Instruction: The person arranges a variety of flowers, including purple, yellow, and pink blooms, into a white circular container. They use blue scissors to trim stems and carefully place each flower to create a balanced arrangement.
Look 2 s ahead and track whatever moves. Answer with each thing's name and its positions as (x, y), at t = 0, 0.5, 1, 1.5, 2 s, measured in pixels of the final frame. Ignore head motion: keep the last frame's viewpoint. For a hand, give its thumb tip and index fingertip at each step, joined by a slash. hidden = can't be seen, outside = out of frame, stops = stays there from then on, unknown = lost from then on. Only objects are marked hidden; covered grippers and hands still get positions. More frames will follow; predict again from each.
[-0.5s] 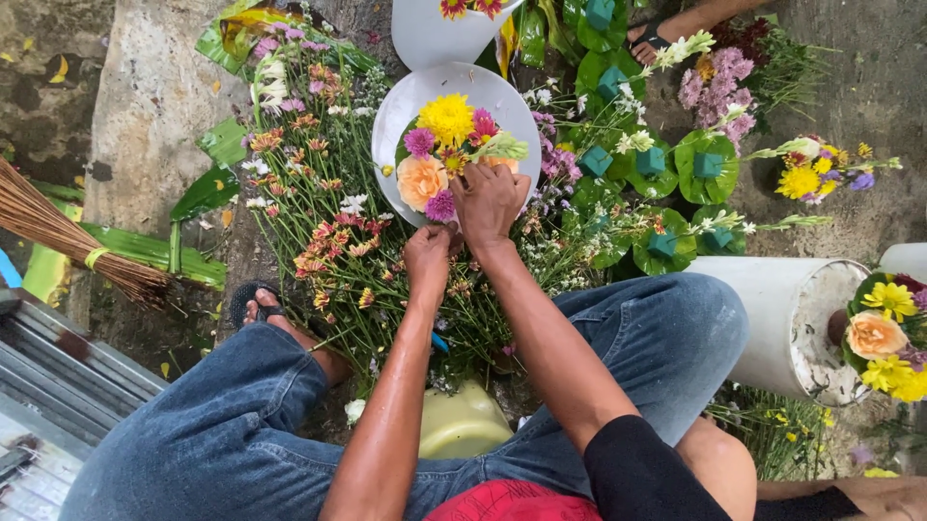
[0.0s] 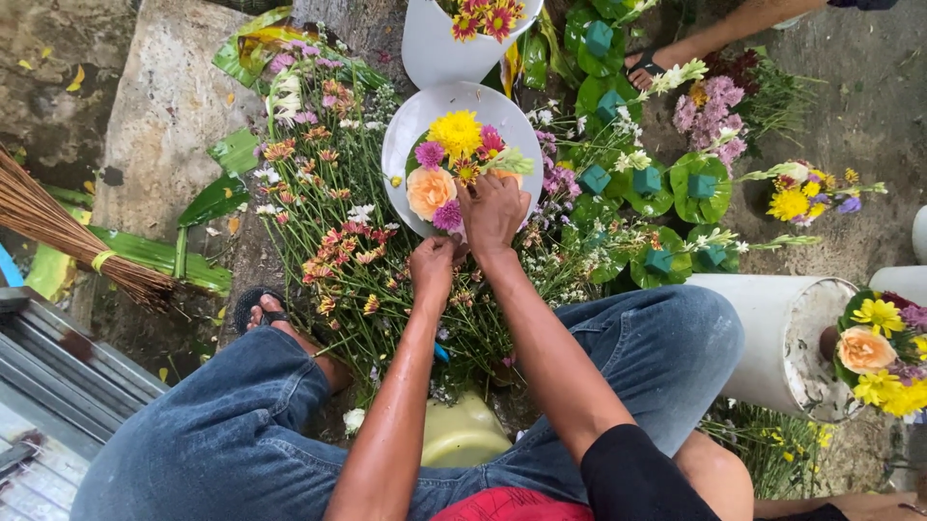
blue scissors: (440, 352) (440, 352) (440, 352) (428, 361) (417, 366)
left hand: (460, 236)/(458, 244) (450, 249)/(451, 247) (345, 271)/(354, 276) (366, 293)/(366, 301) (348, 299)/(329, 319)
right hand: (457, 184)/(472, 193) (490, 209)/(502, 205) (423, 345)/(449, 326) (427, 368)/(440, 345) (419, 388)/(425, 359)

